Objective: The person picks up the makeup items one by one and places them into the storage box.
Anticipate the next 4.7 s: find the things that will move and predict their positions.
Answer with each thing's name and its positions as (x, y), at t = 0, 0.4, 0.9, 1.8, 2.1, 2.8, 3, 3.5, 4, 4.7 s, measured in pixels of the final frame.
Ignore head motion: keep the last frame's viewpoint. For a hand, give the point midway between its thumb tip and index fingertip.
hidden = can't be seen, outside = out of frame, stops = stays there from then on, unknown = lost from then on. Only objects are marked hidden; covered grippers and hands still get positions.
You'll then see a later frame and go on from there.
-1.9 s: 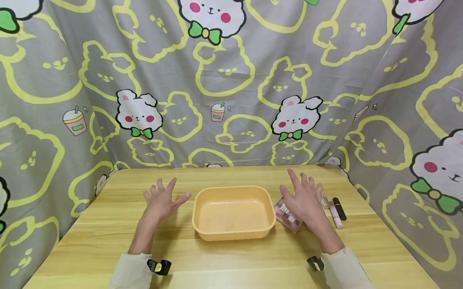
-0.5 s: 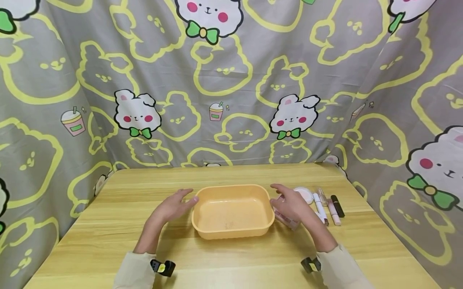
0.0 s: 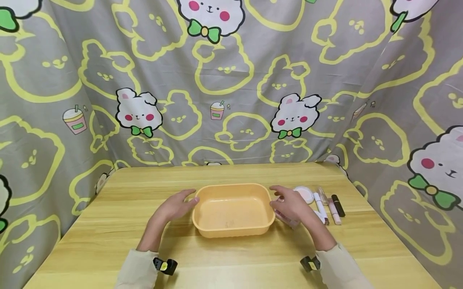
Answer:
right hand: (271, 195) (271, 197) (271, 198) (270, 197) (269, 198) (269, 197) (269, 198) (273, 195) (278, 192) (283, 198)

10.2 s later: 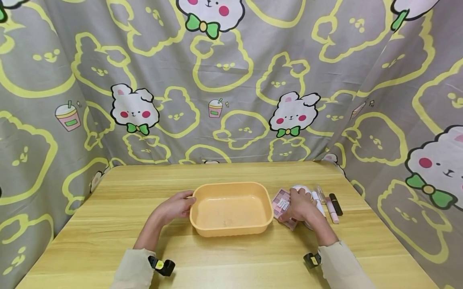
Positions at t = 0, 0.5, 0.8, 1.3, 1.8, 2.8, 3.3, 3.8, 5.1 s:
square eyeshadow palette: (287, 209) (287, 209) (286, 208) (287, 207) (287, 205) (288, 205) (287, 204) (288, 203) (289, 197)
right hand: (287, 208) (288, 209) (288, 208) (288, 206) (292, 199) (300, 195) (300, 195) (299, 195) (301, 187)

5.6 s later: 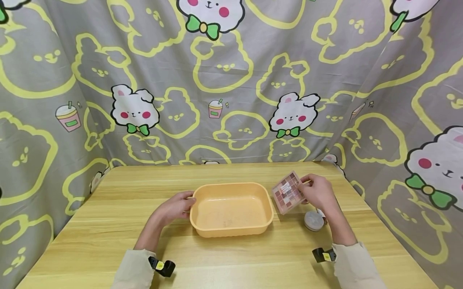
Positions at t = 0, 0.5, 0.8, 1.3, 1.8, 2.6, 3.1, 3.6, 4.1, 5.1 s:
square eyeshadow palette: (289, 193) (290, 190) (290, 190) (288, 189) (287, 188) (279, 188) (267, 192) (258, 196) (252, 200) (240, 204)
right hand: (301, 185) (302, 182) (303, 181) (303, 178) (303, 178) (290, 178) (278, 182) (267, 187) (262, 191) (249, 196)

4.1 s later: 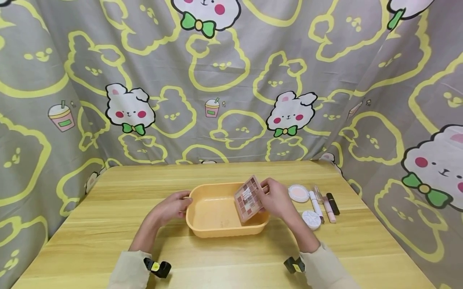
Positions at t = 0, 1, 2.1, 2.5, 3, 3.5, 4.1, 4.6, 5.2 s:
square eyeshadow palette: (249, 200) (237, 204) (230, 206) (226, 208) (221, 208) (217, 208) (213, 209) stops
right hand: (259, 191) (245, 196) (239, 196) (236, 198) (231, 200) (228, 204) (224, 208) stops

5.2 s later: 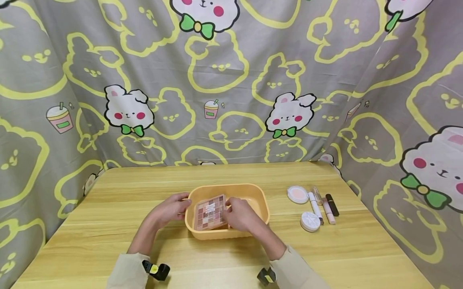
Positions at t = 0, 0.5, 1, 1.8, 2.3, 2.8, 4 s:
right hand: (223, 210) (225, 213) (225, 215) (226, 215) (227, 213) (228, 212) (246, 189)

